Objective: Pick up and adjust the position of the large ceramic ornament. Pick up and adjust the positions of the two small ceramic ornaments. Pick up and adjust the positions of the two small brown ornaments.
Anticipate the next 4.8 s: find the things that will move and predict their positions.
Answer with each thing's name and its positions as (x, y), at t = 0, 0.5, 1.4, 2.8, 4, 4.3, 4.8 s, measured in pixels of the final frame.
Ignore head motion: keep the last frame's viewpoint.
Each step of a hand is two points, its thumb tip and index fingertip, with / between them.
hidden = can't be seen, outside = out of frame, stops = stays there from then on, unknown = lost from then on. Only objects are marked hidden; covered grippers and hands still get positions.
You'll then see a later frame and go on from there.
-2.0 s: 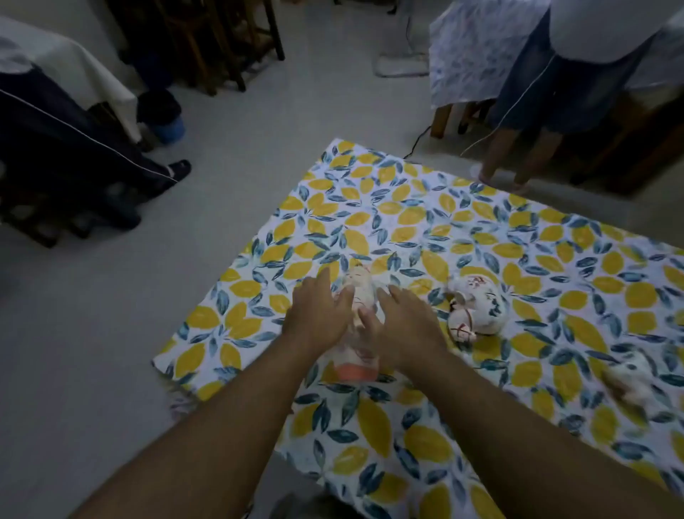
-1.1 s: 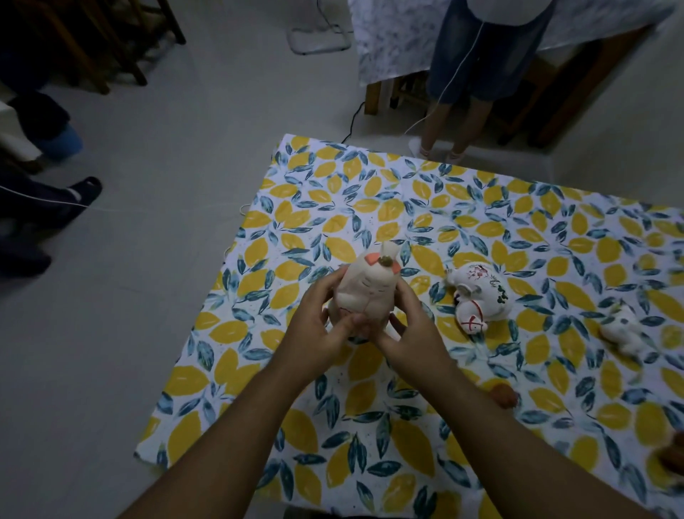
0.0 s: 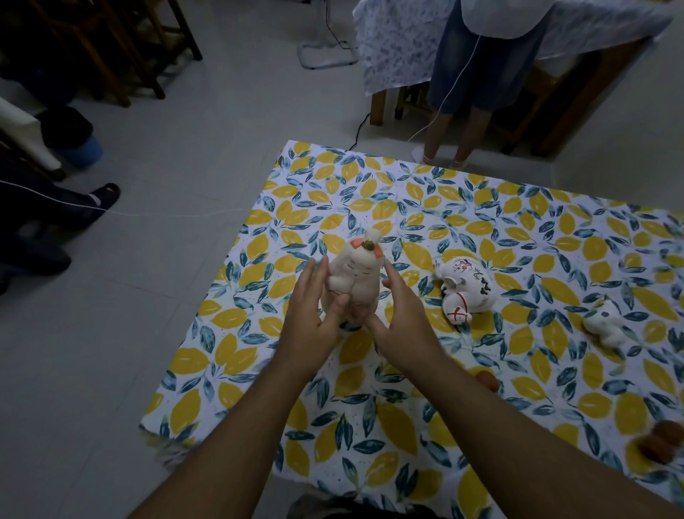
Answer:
round white ceramic ornament with red and purple markings: (464, 288) (464, 288) (514, 271) (444, 307) stops
small white ceramic animal: (607, 323) (607, 323) (573, 308) (509, 331) stops
small brown gourd ornament: (486, 381) (486, 381) (486, 381) (486, 381) (585, 367) (580, 349) (573, 351)
small brown gourd ornament: (662, 441) (662, 441) (662, 441) (662, 441) (644, 382) (628, 357) (624, 365)
left hand: (344, 292)/(325, 256) (475, 344)/(449, 307) (524, 283)/(502, 241) (492, 348)/(472, 306) (593, 383)/(585, 361) (585, 361)/(579, 332) (578, 361)/(572, 335)
right hand: (356, 303)/(384, 259) (495, 335)/(497, 302) (574, 316)/(583, 283) (513, 346)/(525, 318) (631, 391)/(645, 371) (615, 369)/(627, 346) (611, 375)/(620, 360)

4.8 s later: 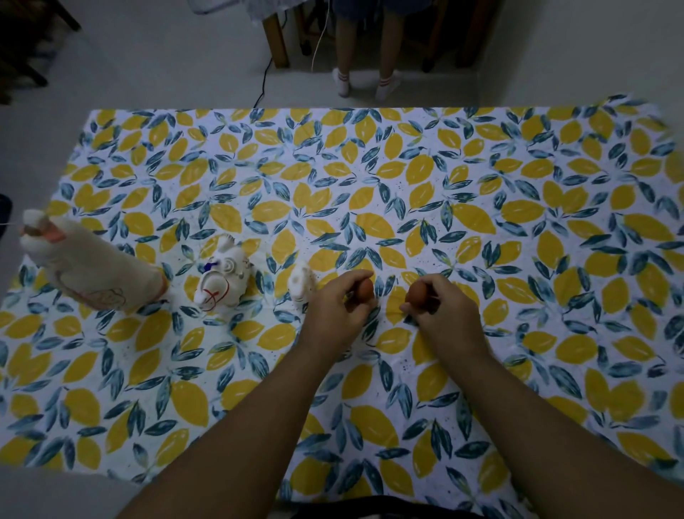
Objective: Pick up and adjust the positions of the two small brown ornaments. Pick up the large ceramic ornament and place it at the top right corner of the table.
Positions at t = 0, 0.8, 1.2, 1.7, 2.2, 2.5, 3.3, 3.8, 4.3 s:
large ceramic lady figurine: (91, 268) (91, 268) (91, 268) (89, 263) (111, 152) (381, 134) outside outside outside
left hand: (370, 300)/(367, 273) (222, 308)/(199, 263) (61, 299)/(12, 261) (65, 283)/(47, 241) (12, 153)/(23, 107) (325, 98)/(351, 69) outside outside (662, 102)/(647, 91)
right hand: (404, 308)/(413, 290) (252, 299)/(272, 250) (86, 292)/(113, 238) (74, 285)/(79, 250) (86, 203)/(117, 114) (353, 177)/(423, 102) outside outside (676, 162)/outside

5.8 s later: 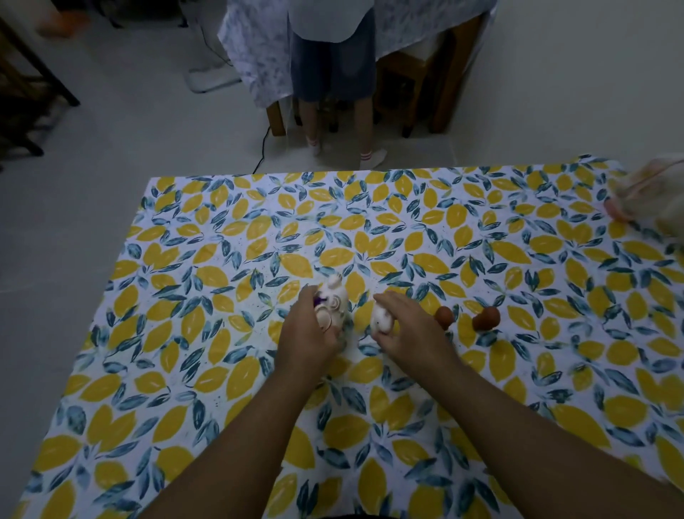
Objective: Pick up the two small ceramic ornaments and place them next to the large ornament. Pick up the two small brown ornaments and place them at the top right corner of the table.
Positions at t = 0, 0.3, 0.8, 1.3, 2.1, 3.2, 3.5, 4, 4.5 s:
round white ceramic ornament with red and purple markings: (330, 304) (434, 253) (649, 251) (666, 248) (667, 247) (656, 250) stops
small white ceramic animal: (383, 318) (482, 276) outside (669, 287) (668, 296) stops
small brown gourd ornament: (442, 318) (442, 318) hidden hidden hidden hidden (487, 313) outside outside
small brown gourd ornament: (486, 319) hidden hidden hidden hidden (487, 319) (542, 322) outside outside
left hand: (336, 325)/(320, 285) (450, 274)/(436, 234) (644, 266)/(646, 236) (656, 261)/(660, 237) (659, 261)/(662, 227) (456, 327)/(449, 301) (499, 326)/(498, 307) outside outside
right hand: (374, 332)/(375, 291) (473, 288)/(491, 255) (667, 287)/outside (652, 287)/(670, 277) (648, 297)/(671, 284) (481, 324)/(469, 298) (527, 327)/(539, 299) outside outside

